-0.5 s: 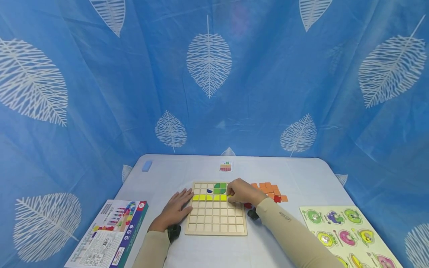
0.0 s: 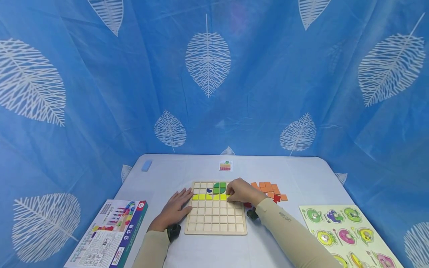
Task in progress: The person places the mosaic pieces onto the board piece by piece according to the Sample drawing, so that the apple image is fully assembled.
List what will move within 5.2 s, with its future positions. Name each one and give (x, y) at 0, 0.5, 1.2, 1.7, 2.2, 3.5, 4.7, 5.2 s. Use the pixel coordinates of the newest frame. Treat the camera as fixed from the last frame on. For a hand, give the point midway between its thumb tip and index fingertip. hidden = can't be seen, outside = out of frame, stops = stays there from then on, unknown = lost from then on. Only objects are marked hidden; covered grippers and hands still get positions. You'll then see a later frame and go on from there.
orange square mosaic tile: (254, 184) (254, 184) hidden hidden (254, 185) (252, 183) (223, 191) (206, 198)
right hand: (228, 200) (228, 200) (245, 183) (253, 186) (253, 188) (250, 187) (223, 196) (207, 203)

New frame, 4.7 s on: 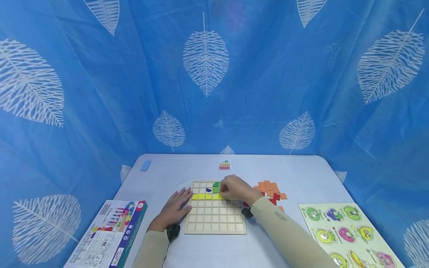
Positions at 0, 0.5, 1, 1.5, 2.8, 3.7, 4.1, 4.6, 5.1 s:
orange square mosaic tile: (223, 191) (206, 197) (195, 201) stops
right hand: (222, 195) (206, 202) (196, 206) (192, 206) (215, 196) (251, 195) stops

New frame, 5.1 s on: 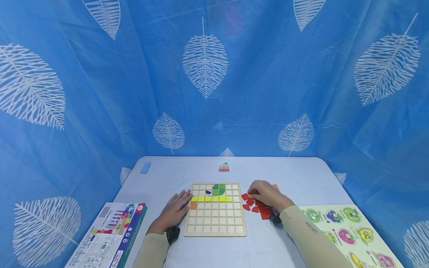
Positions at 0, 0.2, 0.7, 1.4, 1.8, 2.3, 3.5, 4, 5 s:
orange square mosaic tile: (251, 194) (251, 194) (250, 192) (235, 192) (222, 195) (210, 199) (200, 205) stops
right hand: (250, 198) (250, 197) (249, 195) (234, 197) (221, 199) (209, 203) (199, 209) (199, 209) (216, 196)

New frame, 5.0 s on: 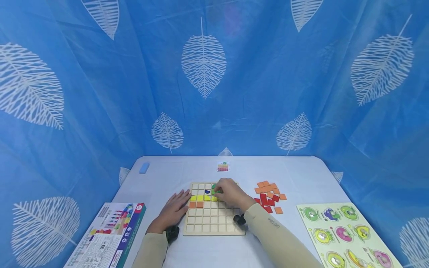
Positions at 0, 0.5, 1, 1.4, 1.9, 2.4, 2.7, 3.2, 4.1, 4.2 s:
orange square mosaic tile: (260, 184) (260, 184) (260, 184) (261, 184) (260, 185) (258, 185) (253, 185) (241, 187) (222, 196) (219, 198)
right hand: (215, 195) (242, 185) (258, 188) (260, 188) (259, 188) (257, 188) (252, 188) (240, 190) (220, 199) (218, 201)

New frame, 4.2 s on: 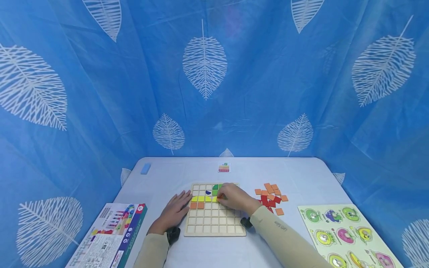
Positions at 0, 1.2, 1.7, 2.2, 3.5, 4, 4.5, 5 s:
orange square mosaic tile: (220, 199) (207, 204) stops
right hand: (219, 201) (207, 208) (207, 208) (213, 203) (254, 192) stops

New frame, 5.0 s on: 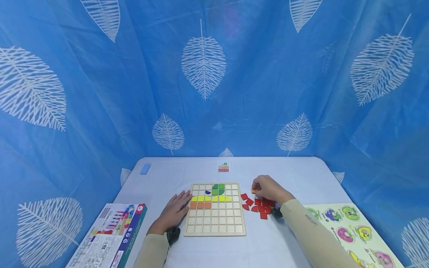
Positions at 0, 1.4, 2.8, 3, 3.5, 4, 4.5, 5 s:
orange square mosaic tile: (255, 191) (227, 194) (215, 204) stops
right hand: (255, 194) (227, 199) (215, 209) (215, 209) (226, 199) (256, 186) (268, 189) (267, 189)

